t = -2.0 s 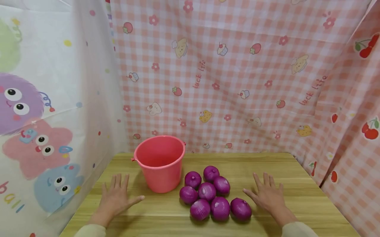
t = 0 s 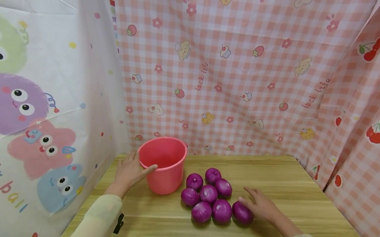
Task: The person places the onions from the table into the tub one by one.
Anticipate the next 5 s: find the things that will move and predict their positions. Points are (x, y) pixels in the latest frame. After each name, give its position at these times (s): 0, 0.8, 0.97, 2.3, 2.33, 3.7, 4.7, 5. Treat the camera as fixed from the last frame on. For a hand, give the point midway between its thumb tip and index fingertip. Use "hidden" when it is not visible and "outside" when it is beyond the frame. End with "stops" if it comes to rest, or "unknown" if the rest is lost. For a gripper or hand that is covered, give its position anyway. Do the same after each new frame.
purple onion: (242, 213) (242, 212) (243, 211) (235, 191) (235, 190) (198, 155) (170, 159) hidden
right hand: (239, 190) (240, 205) (240, 206) (232, 187) (231, 186) (195, 152) (170, 147) (173, 147)

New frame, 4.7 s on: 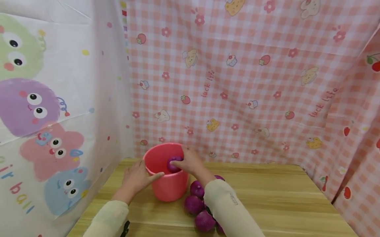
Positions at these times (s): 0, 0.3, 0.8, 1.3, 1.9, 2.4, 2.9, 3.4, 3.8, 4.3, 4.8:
right hand: (175, 152) (178, 152) (189, 148) (199, 150) (216, 153) (224, 162) (230, 176) (229, 185) (229, 187) (228, 188) (226, 189)

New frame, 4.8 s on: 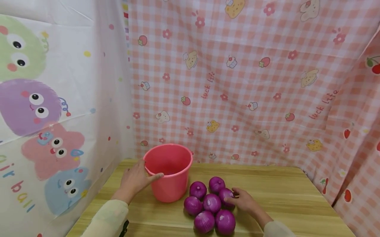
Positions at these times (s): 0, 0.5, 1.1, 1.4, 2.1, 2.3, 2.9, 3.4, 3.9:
purple onion: (227, 197) (228, 197) (230, 192) (229, 188) (218, 176) (216, 173) (205, 165) (192, 155) (175, 168)
right hand: (226, 190) (225, 193) (228, 188) (227, 184) (217, 172) (214, 169) (204, 160) (190, 152) (183, 151)

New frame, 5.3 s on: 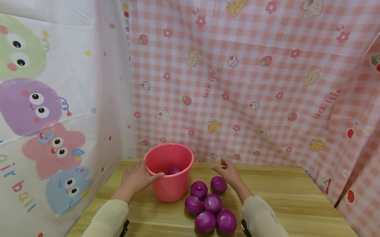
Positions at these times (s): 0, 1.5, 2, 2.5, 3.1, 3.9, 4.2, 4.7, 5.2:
purple onion: (218, 185) (218, 184) (220, 185) (224, 183) (221, 176) (209, 161) (198, 157) (183, 156) hidden
right hand: (215, 160) (217, 181) (219, 181) (222, 179) (218, 173) (207, 158) (197, 154) (182, 154) (182, 153)

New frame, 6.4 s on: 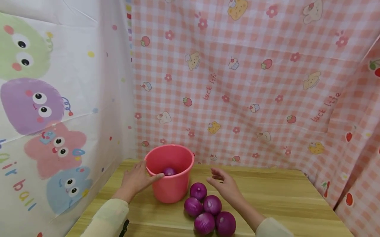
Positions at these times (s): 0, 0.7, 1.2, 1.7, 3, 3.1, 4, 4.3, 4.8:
purple onion: (225, 224) (225, 224) (225, 224) (226, 223) (227, 214) (227, 212) (218, 192) (216, 185) (214, 175)
right hand: (206, 170) (223, 193) (226, 206) (226, 212) (227, 207) (226, 205) (218, 185) (216, 179) (213, 169)

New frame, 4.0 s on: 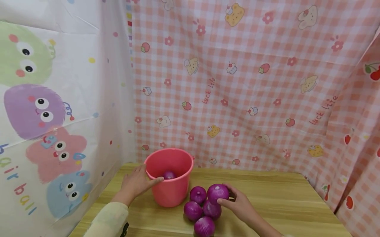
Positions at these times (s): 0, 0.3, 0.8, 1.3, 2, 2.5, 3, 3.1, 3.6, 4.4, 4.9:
purple onion: (218, 195) (216, 188) (214, 178) (207, 170) (194, 160) (178, 168) (161, 173) stops
right hand: (217, 188) (215, 182) (213, 172) (206, 165) (193, 155) (186, 153) (190, 156) (192, 156) (201, 164) (207, 183) (210, 198)

